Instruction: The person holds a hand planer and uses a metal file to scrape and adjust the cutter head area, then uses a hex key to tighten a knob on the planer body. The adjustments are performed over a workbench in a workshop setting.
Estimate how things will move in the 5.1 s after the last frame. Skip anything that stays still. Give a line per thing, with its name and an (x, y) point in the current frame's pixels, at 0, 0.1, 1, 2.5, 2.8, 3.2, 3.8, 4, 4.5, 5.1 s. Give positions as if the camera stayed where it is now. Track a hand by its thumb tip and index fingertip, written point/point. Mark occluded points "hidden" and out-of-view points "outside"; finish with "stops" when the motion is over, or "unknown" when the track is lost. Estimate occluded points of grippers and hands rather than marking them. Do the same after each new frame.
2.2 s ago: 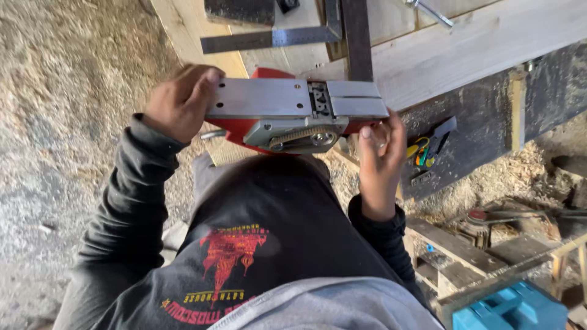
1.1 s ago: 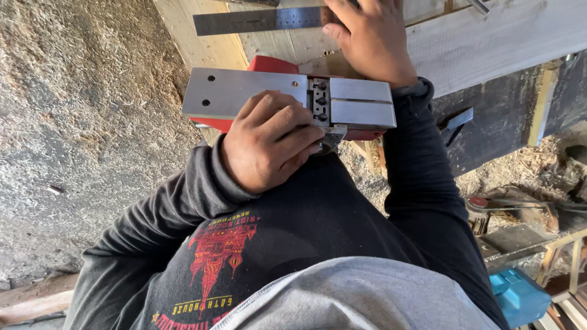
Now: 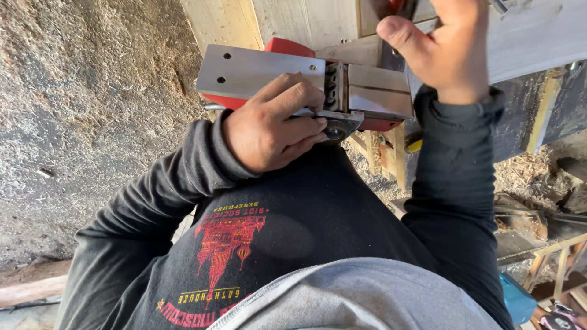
red electric hand planer: (303, 84) (303, 82) (297, 77) (298, 86) (300, 89) (294, 93) (289, 113) (287, 110) (280, 109) (280, 102)
steel try square: (390, 7) (363, 15) (286, 75) hidden (298, 50) (145, 25) (178, 58) (183, 61) (175, 57) (170, 68)
left hand: (322, 139)/(323, 124) (319, 143)/(321, 126) (269, 76)/(251, 61) unknown
right hand: (380, 32)/(394, 8) (377, 51)/(391, 19) (327, 141)/(350, 113) (320, 145)/(338, 120) (320, 145)/(336, 127) (315, 154)/(338, 137) (309, 171)/(337, 153) (305, 173)/(338, 156) (297, 170)/(325, 156) (296, 164)/(324, 148)

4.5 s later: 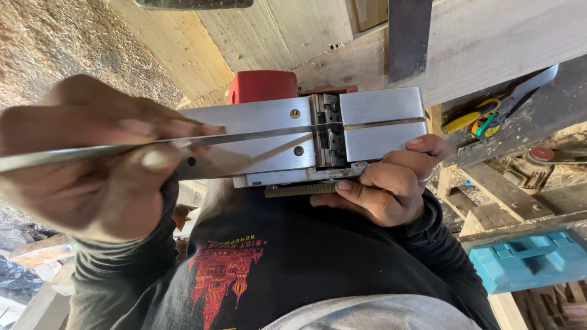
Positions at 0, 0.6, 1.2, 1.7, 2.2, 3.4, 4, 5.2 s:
red electric hand planer: (293, 136) (292, 128) (292, 125) (293, 126) (295, 126) (293, 126) (295, 123) (303, 107)
steel try square: (160, 143) (164, 138) (164, 138) (144, 116) (156, 113) (149, 117) (136, 106) (144, 129)
left hand: (162, 135)/(136, 115) (149, 142)/(137, 118) (143, 134)/(138, 109) (76, 123)/(74, 103) (129, 126)/(127, 97) (102, 113)/(96, 89) (53, 118)/(63, 86) (185, 80)/(188, 76)
right hand: (319, 200)/(347, 194) (318, 193)/(344, 185) (317, 190)/(345, 183) (318, 191)/(328, 183) (320, 189)/(331, 182) (321, 186)/(329, 180) (321, 184)/(331, 179) (355, 149)/(356, 147)

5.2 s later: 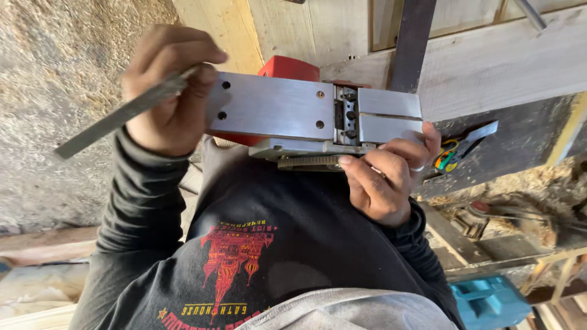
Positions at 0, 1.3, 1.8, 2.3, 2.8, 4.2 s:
steel try square: (151, 96) (176, 77) (178, 88) (178, 89) (172, 88) (259, 91)
left hand: (208, 59)/(210, 57) (242, 73)/(250, 74) (249, 80)/(255, 78) (245, 73)/(251, 77) (240, 83)/(246, 84) (266, 108)/(279, 97)
right hand: (343, 163)/(345, 161) (373, 149)/(382, 150) (377, 151)/(384, 148) (338, 149)/(339, 155) (341, 162)/(371, 157) (364, 153)/(376, 136)

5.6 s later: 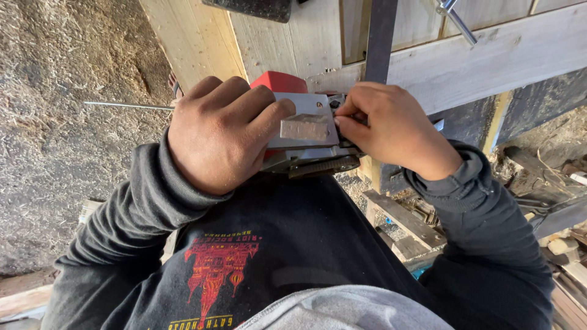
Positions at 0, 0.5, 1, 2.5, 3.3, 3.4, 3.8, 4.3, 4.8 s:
red electric hand planer: (298, 124) (300, 125) (307, 126) stops
steel try square: (289, 126) (284, 125) (314, 107) (318, 104) (320, 99) (318, 102) (320, 100) (319, 104) (320, 98)
left hand: (270, 137)/(287, 106) (265, 137)/(283, 109) (286, 122)/(296, 101) (299, 111)/(307, 97) (300, 113)/(305, 98) (299, 113)/(305, 99) (303, 108)/(304, 99) (301, 106)/(300, 96) (303, 100)/(303, 93)
right hand: (338, 120)/(345, 114) (332, 104)/(336, 97) (340, 159)/(356, 148) (323, 155)/(330, 151) stops

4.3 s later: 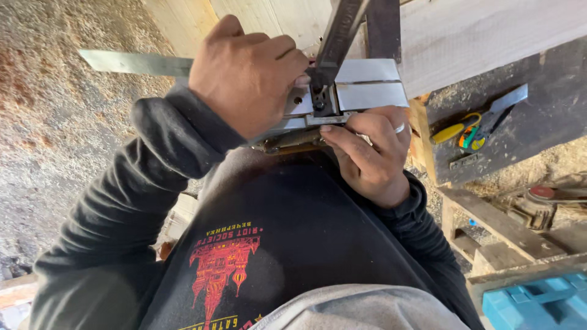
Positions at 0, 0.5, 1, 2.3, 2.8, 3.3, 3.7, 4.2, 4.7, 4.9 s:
steel try square: (312, 73) (310, 66) (313, 61) (314, 63) (315, 78) (315, 60) (314, 64) (314, 81) (324, 96) (323, 96)
left hand: (291, 79)/(288, 67) (291, 71)/(288, 62) (298, 75)/(291, 67) (296, 74)/(291, 68) (295, 76)/(290, 71) (296, 70)/(290, 68) (291, 69)/(289, 66) (291, 90)/(290, 78) (302, 101)/(299, 91) (297, 101)/(301, 90)

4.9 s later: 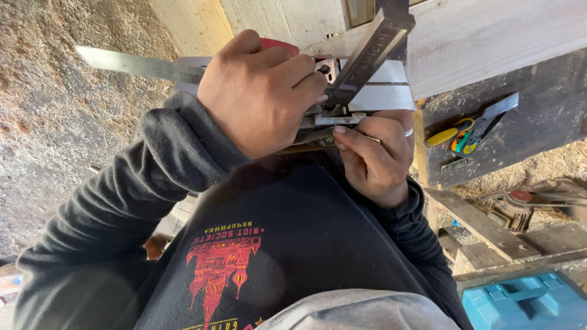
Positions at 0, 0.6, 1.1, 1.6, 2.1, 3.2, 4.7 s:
steel try square: (330, 93) (333, 88) (335, 95) (320, 78) (334, 82) stops
left hand: (304, 98)/(308, 87) (310, 100)/(312, 87) (308, 96)/(315, 82) (302, 89)/(298, 78) (302, 93)/(307, 82) (305, 94)/(306, 83) (318, 88)/(311, 81)
right hand: (330, 134)/(339, 129) (331, 133)/(338, 128) (331, 130)/(338, 126) (336, 131)/(337, 126) (340, 131)/(338, 127) (334, 134)/(351, 135) (333, 131)/(346, 136)

